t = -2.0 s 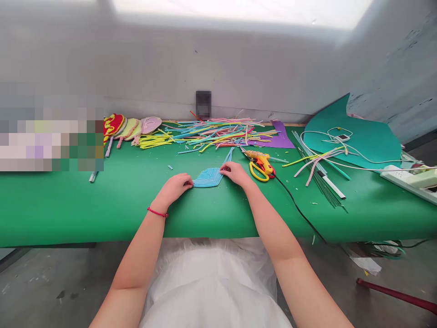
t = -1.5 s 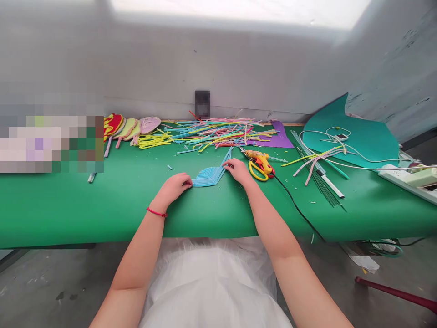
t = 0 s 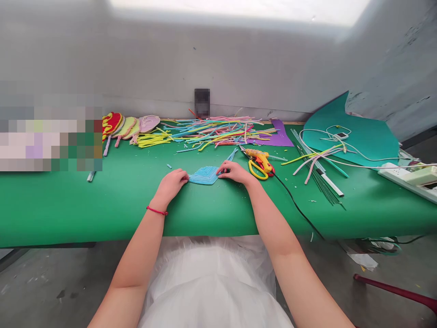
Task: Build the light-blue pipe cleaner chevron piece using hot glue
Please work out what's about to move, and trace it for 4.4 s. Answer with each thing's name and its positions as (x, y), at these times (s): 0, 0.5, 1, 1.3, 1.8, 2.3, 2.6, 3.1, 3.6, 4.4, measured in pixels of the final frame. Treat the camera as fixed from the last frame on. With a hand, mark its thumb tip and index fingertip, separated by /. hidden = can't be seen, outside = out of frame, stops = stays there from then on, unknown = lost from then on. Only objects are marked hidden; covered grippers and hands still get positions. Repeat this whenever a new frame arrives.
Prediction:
left hand: (185, 179)/(188, 182) (186, 179)/(188, 181) (186, 179)/(188, 181) (186, 179)/(188, 182) (186, 179)/(188, 182) (187, 179)/(189, 180) (186, 180)/(189, 181) (186, 180)/(189, 182) (184, 175)/(188, 174) (199, 181)/(202, 182)

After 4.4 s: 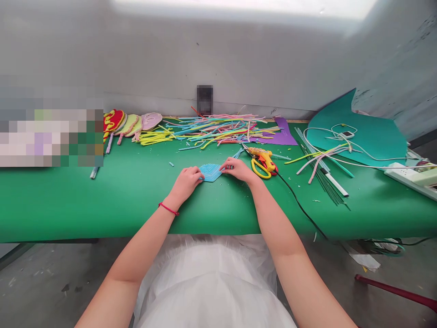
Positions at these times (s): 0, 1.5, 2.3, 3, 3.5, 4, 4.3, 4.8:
left hand: (201, 179)/(204, 180) (204, 170)/(205, 167) (209, 163)/(205, 162) (220, 169)/(216, 169) (219, 169)/(217, 167) (219, 169)/(220, 166) (219, 169)/(221, 165) (216, 163)/(221, 157)
right hand: (220, 171)/(219, 171) (230, 160)/(231, 168) (232, 154)/(232, 157) (224, 157)/(223, 161) (224, 157)/(224, 161) (223, 159)/(222, 161) (225, 156)/(224, 159) (263, 156)/(271, 156)

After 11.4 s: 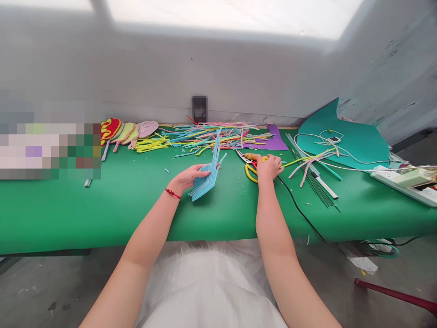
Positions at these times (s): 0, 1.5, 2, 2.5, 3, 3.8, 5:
left hand: (212, 174)/(219, 168) (215, 177)/(218, 173) (216, 178)/(219, 175) (216, 180)/(219, 176) (216, 181)/(219, 177) (217, 180)/(215, 180) (216, 174)/(213, 176)
right hand: (259, 155)/(264, 157) (226, 158)/(227, 160) (225, 159)/(226, 161) (224, 160)/(225, 161) (223, 160)/(224, 162) (222, 161)/(227, 166) (224, 161)/(225, 162)

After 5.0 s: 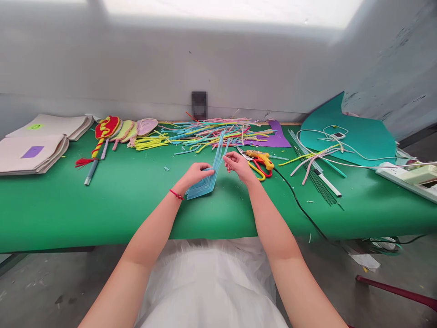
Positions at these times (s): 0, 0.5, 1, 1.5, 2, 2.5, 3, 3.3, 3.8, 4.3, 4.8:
left hand: (215, 171)/(213, 174) (215, 169)/(212, 173) (215, 170)/(212, 173) (215, 170)/(213, 173) (216, 170)/(213, 174) (218, 175)/(215, 178) (217, 171)/(217, 175) (211, 164)/(212, 168) (213, 169)/(211, 169) stops
right hand: (223, 158)/(225, 159) (220, 164)/(219, 165) (218, 165)/(219, 166) (219, 165)/(220, 166) (219, 164)/(220, 166) (217, 166)/(220, 169) (218, 165)/(219, 168) (221, 160)/(223, 164) (222, 158)/(224, 163) (220, 160)/(224, 164) (220, 161)/(222, 163)

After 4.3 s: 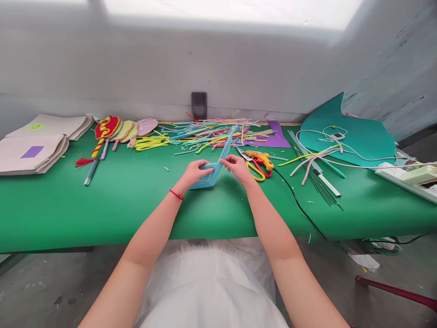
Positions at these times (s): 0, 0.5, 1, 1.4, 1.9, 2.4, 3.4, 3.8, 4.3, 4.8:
light-blue pipe cleaner chevron piece: (208, 177) (208, 176) (211, 160) (212, 155) (207, 161) (194, 175) stops
yellow-orange hot glue gun: (262, 158) (262, 158) (262, 158) (262, 158) (262, 158) (262, 158) (262, 158) (260, 157) (274, 157) (273, 159)
left hand: (213, 170)/(211, 169) (214, 171)/(212, 171) (195, 149)/(196, 148) (201, 155)/(202, 154) (197, 154)/(199, 153) (183, 163)/(181, 159) (204, 175)/(200, 164) (204, 176)/(200, 166) (204, 172)/(200, 163) (171, 168)/(173, 169)
right hand: (220, 161)/(224, 164) (220, 161)/(222, 164) (228, 153)/(229, 157) (231, 152)/(230, 154) (222, 157)/(222, 160) (240, 151)/(241, 156) (221, 164)/(217, 155) (266, 158)/(272, 161) (277, 160)/(282, 164) (212, 145)/(211, 143)

